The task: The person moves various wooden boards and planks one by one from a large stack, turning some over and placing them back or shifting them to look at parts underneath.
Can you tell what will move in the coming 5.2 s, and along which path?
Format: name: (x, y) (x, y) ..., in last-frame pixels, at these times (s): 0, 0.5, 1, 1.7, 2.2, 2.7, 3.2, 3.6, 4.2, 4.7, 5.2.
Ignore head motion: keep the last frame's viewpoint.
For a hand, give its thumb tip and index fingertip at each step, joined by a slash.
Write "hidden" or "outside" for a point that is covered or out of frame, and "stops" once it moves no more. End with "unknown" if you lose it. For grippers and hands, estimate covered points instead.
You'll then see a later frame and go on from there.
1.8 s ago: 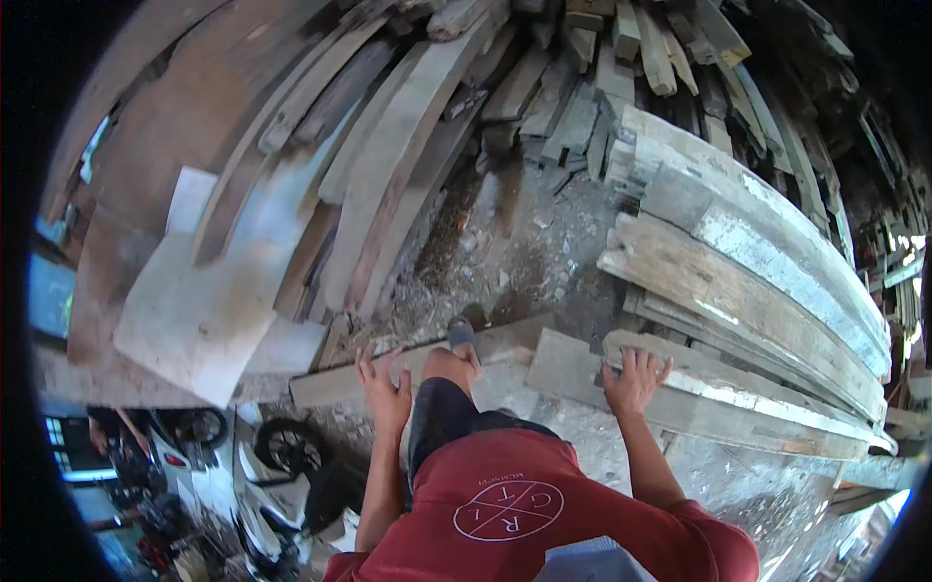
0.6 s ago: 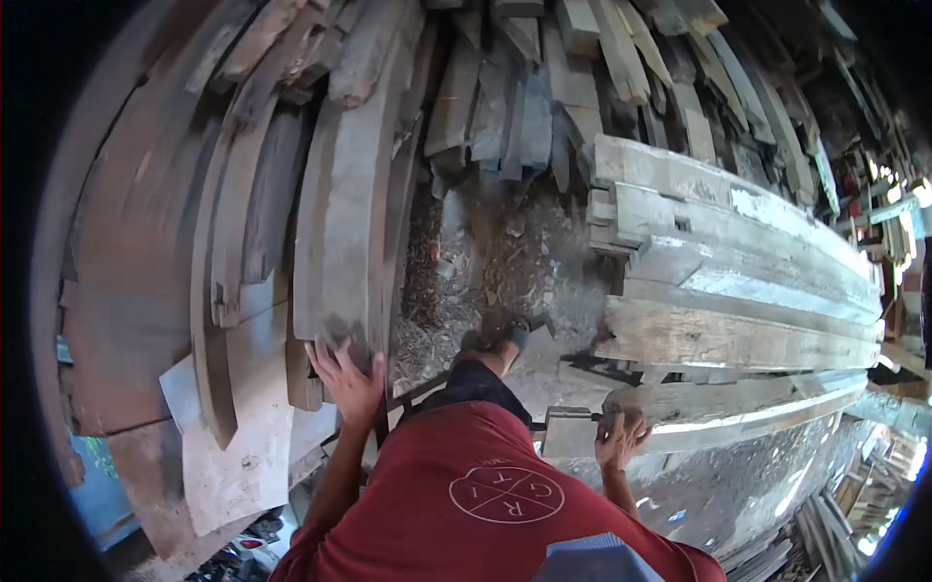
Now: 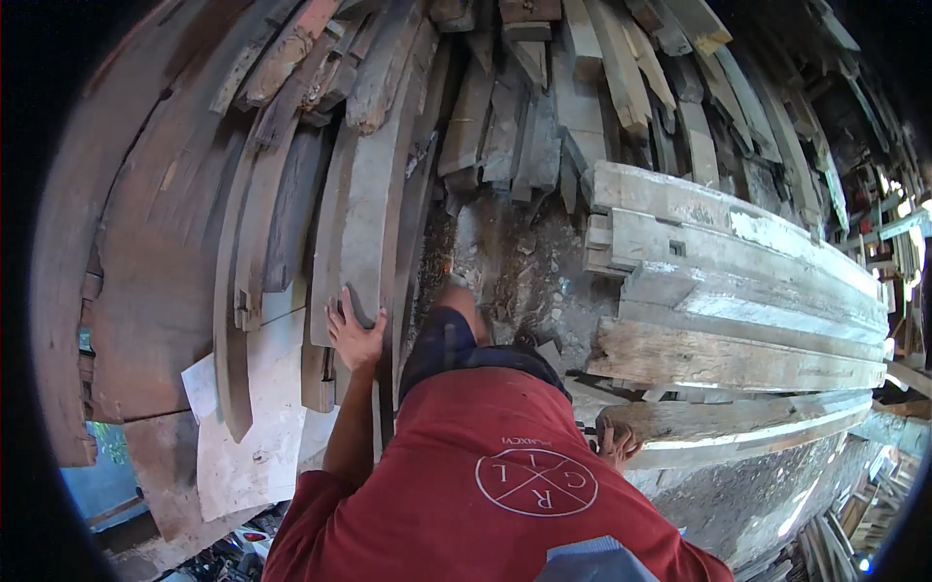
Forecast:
left hand: (382, 313)/(343, 289) (383, 318)/(343, 292) (393, 230)/(355, 205) (382, 206)/(359, 194) (393, 168)/(373, 165) (414, 125)/(401, 129) outside unknown
right hand: (591, 445)/(609, 417) (592, 415)/(611, 392) (634, 178)/(640, 148) unknown

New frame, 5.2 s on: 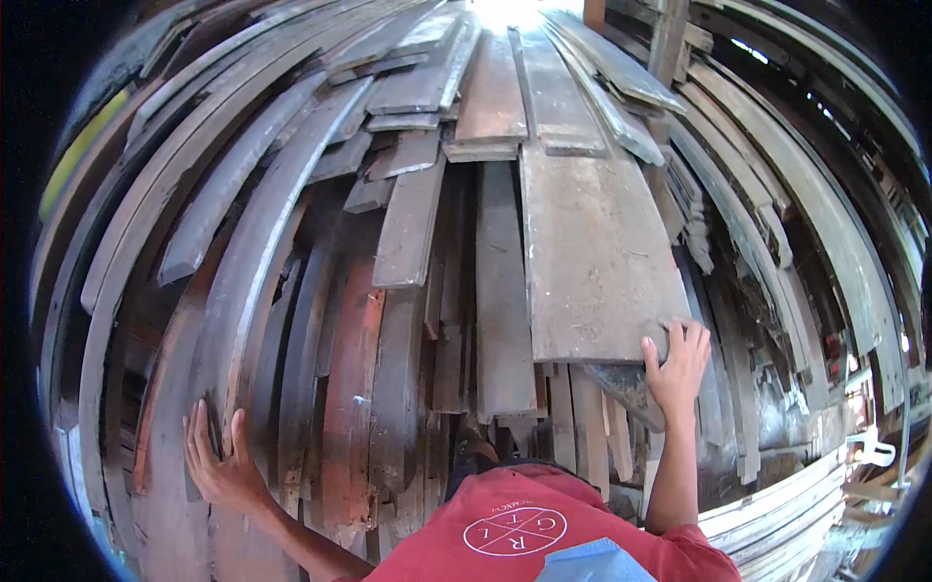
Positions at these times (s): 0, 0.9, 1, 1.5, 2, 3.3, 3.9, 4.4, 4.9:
long gray-brown plank with paint flecks: (556, 95) (556, 95) (556, 95) (556, 95) (548, 90) (584, 171) (596, 209) (640, 214) (640, 240)
right hand: (647, 341)/(667, 324) (645, 342)/(664, 325) (645, 343)/(664, 325) (652, 335)/(673, 317) (555, 164)/(594, 132) (597, 330)/(640, 286) (621, 405)/(653, 378) (700, 384)/(719, 364) (667, 388)/(693, 371)

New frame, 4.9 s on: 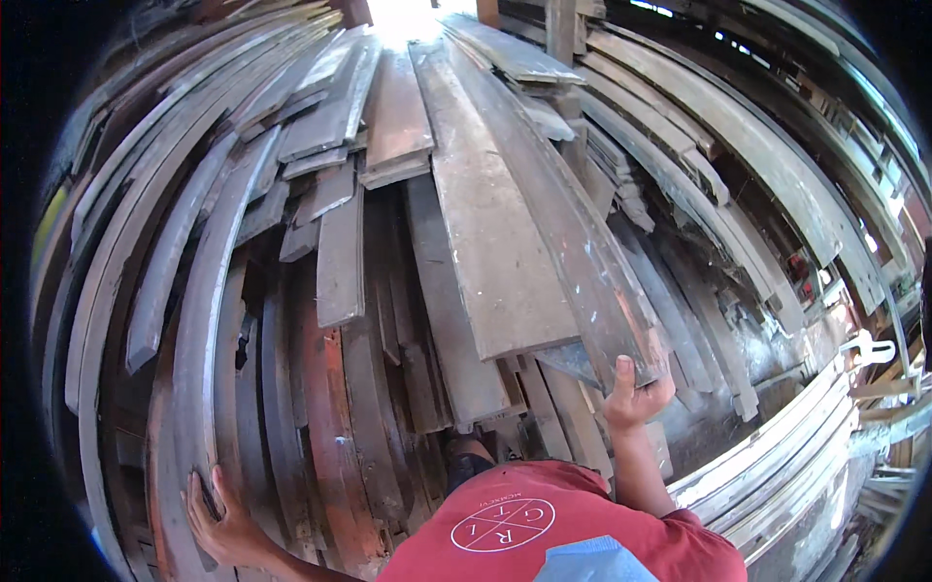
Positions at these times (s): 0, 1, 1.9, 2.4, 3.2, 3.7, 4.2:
long gray-brown plank with paint flecks: (561, 218) (572, 203) (537, 185) (503, 191) (408, 207) (420, 163) (402, 150)
right hand: (619, 356)/(643, 332) (623, 354)/(646, 327) (636, 352)/(658, 321) (586, 379)/(617, 334) (533, 411)/(508, 363) (517, 356)/(506, 305) (511, 303)/(492, 263)

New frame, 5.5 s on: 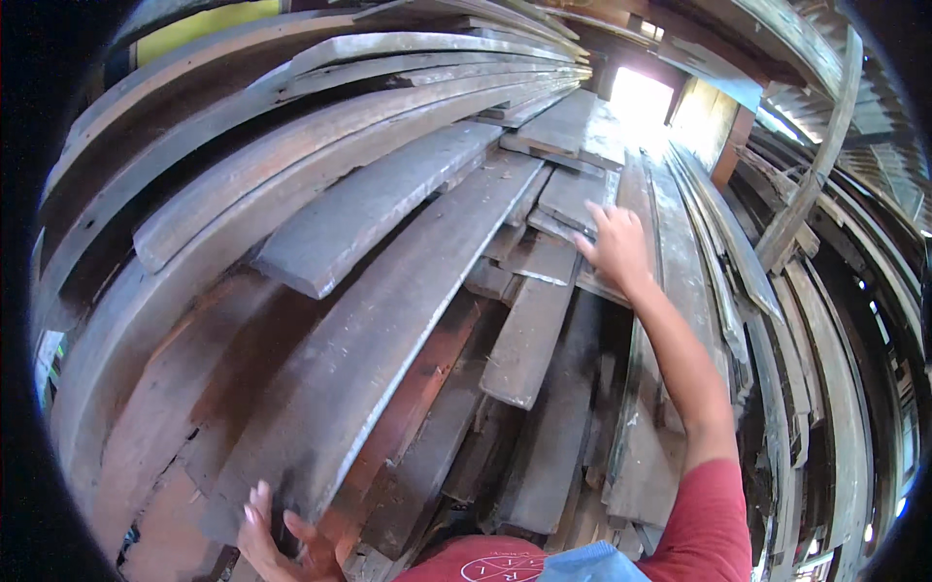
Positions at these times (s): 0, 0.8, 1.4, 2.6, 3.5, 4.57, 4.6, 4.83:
narrow pale gray plank: (612, 183) (607, 123) (655, 171) (665, 202) hidden hidden hidden hidden
left hand: (281, 517)/(241, 504) (286, 523)/(247, 504) (279, 527)/(247, 502) (280, 515)/(250, 496) (292, 529)/(262, 505) (296, 485)/(277, 476) stops
right hand: (578, 236)/(592, 204) (631, 158)/(636, 151) (695, 250)/(693, 238) (607, 162)/(607, 161) (571, 189)/(573, 157) (148, 220)/(161, 131) (154, 231)/(165, 141) (158, 211)/(168, 138)

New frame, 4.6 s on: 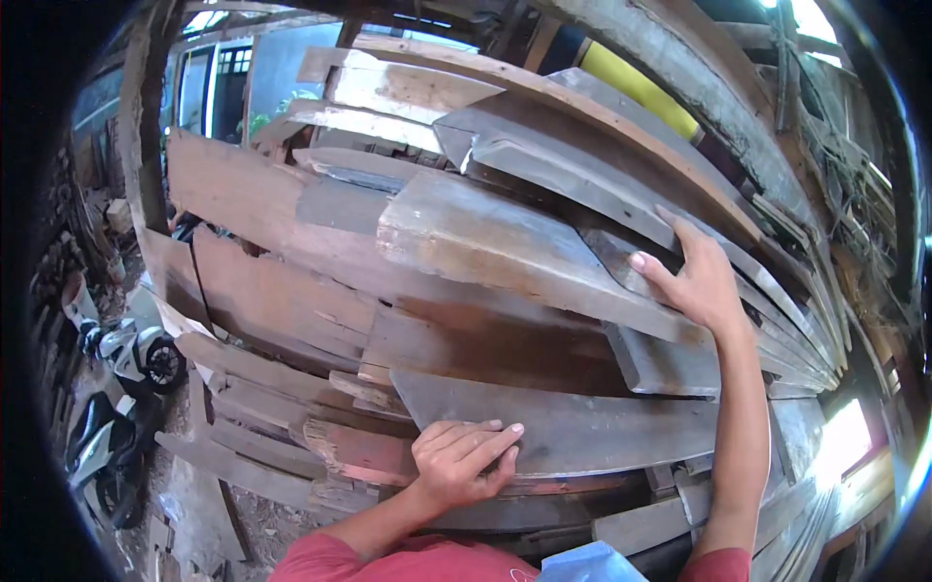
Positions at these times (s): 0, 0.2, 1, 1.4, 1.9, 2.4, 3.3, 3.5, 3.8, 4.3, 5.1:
left hand: (508, 444)/(517, 430) (509, 444)/(517, 428) (474, 92)/(477, 41) (437, 68)/(435, 49) (515, 76)/(516, 41) (518, 59)/(518, 132) (456, 193)/(456, 193) (375, 136)/(385, 134) (369, 254)/(379, 231) (405, 227)/(472, 209) (430, 231)/(416, 177)
right hand: (635, 257)/(665, 212) (639, 246)/(667, 212) (649, 236)/(682, 217) (641, 234)/(673, 218) (644, 233)/(674, 215) (649, 237)/(677, 219) (632, 270)/(664, 235) (570, 317)/(596, 268) (560, 304)/(599, 268) (584, 286)/(619, 262) (573, 276)/(585, 259)

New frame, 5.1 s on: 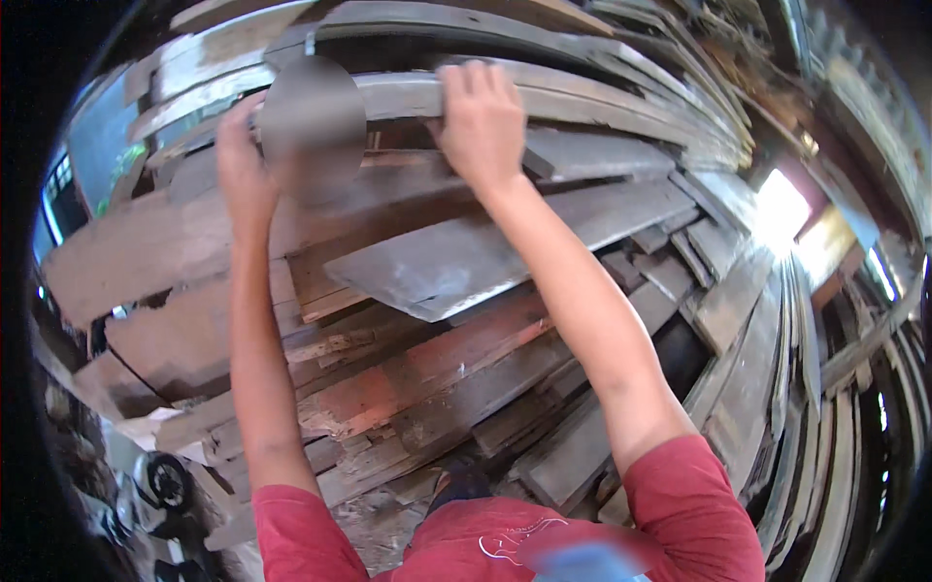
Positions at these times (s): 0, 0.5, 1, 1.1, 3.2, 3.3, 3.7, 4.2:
left hand: (296, 136)/(265, 92) (268, 125)/(233, 99) (261, 104)/(182, 88) (250, 102)/(177, 92) unknown
right hand: (445, 103)/(450, 82) (428, 116)/(433, 92) (403, 265)/(399, 249) (404, 271)/(399, 254) (419, 264)/(435, 223) (412, 282)/(425, 236) (412, 285)/(426, 234) (408, 280)/(435, 234)

